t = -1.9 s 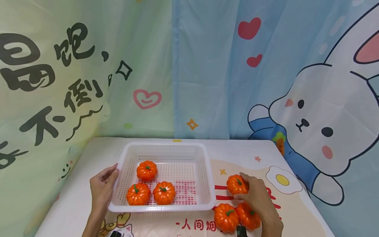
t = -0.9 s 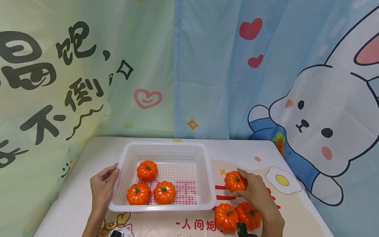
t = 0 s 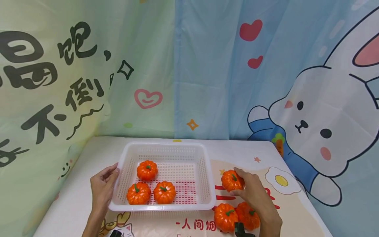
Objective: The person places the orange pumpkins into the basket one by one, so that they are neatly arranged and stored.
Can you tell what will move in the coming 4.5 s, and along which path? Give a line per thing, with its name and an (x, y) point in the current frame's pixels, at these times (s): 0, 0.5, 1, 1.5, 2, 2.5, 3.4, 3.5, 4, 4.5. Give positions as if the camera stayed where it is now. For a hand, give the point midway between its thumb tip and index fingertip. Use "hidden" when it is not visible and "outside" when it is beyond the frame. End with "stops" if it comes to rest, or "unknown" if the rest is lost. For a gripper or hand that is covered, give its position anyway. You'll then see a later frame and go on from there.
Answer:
small orange pumpkin: (232, 180) (231, 180) (231, 178) (231, 177) (230, 176) (229, 176) (225, 175) (224, 174) (219, 174) (214, 173)
right hand: (234, 178) (234, 178) (233, 176) (233, 175) (233, 175) (232, 175) (227, 173) (226, 173) (223, 172) (217, 171)

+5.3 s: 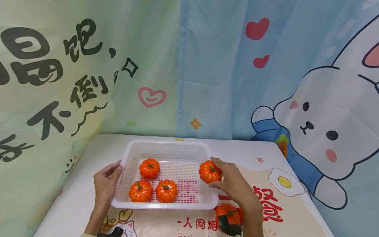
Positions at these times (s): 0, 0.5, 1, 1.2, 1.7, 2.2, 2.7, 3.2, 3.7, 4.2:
small orange pumpkin: (210, 172) (206, 171) (201, 170) (200, 171) (195, 171) (187, 170) (184, 166) (177, 162) (174, 162) (171, 163)
right hand: (213, 170) (210, 169) (205, 168) (203, 168) (198, 169) (192, 168) (188, 164) (182, 161) (179, 161) (176, 164)

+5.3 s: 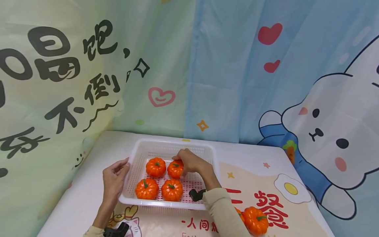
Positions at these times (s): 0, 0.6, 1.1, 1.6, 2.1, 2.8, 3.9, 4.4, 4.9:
small orange pumpkin: (239, 215) (239, 215) (239, 215) (239, 215) (239, 215) (239, 215) (245, 223) stops
right hand: (181, 166) (180, 166) (181, 166) (191, 162) (210, 165) (232, 185) (232, 213) stops

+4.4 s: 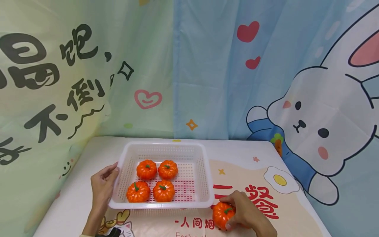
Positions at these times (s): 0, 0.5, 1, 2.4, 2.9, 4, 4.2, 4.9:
small orange pumpkin: (224, 215) (224, 213) (226, 207) (224, 196) (218, 192) (200, 185) (197, 185) (191, 188)
right hand: (224, 209) (222, 207) (226, 202) (225, 193) (219, 189) (202, 183) (199, 182) (194, 186)

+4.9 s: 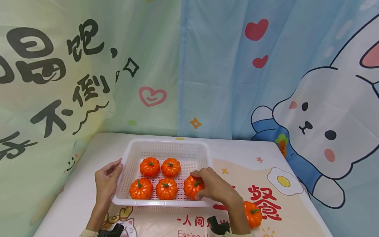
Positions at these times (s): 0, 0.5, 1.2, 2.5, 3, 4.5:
right hand: (197, 185) (194, 186) (192, 186) (204, 180) (224, 183) (247, 209)

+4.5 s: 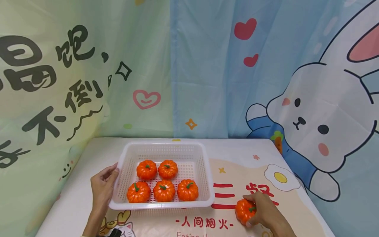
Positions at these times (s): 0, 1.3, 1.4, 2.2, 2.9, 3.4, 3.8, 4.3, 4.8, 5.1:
small orange pumpkin: (246, 211) (239, 200) (238, 198) (232, 187) (223, 178) (206, 171) (199, 169) (189, 166) stops
right hand: (245, 206) (239, 196) (239, 195) (233, 185) (224, 176) (209, 170) (203, 166) (193, 164) stops

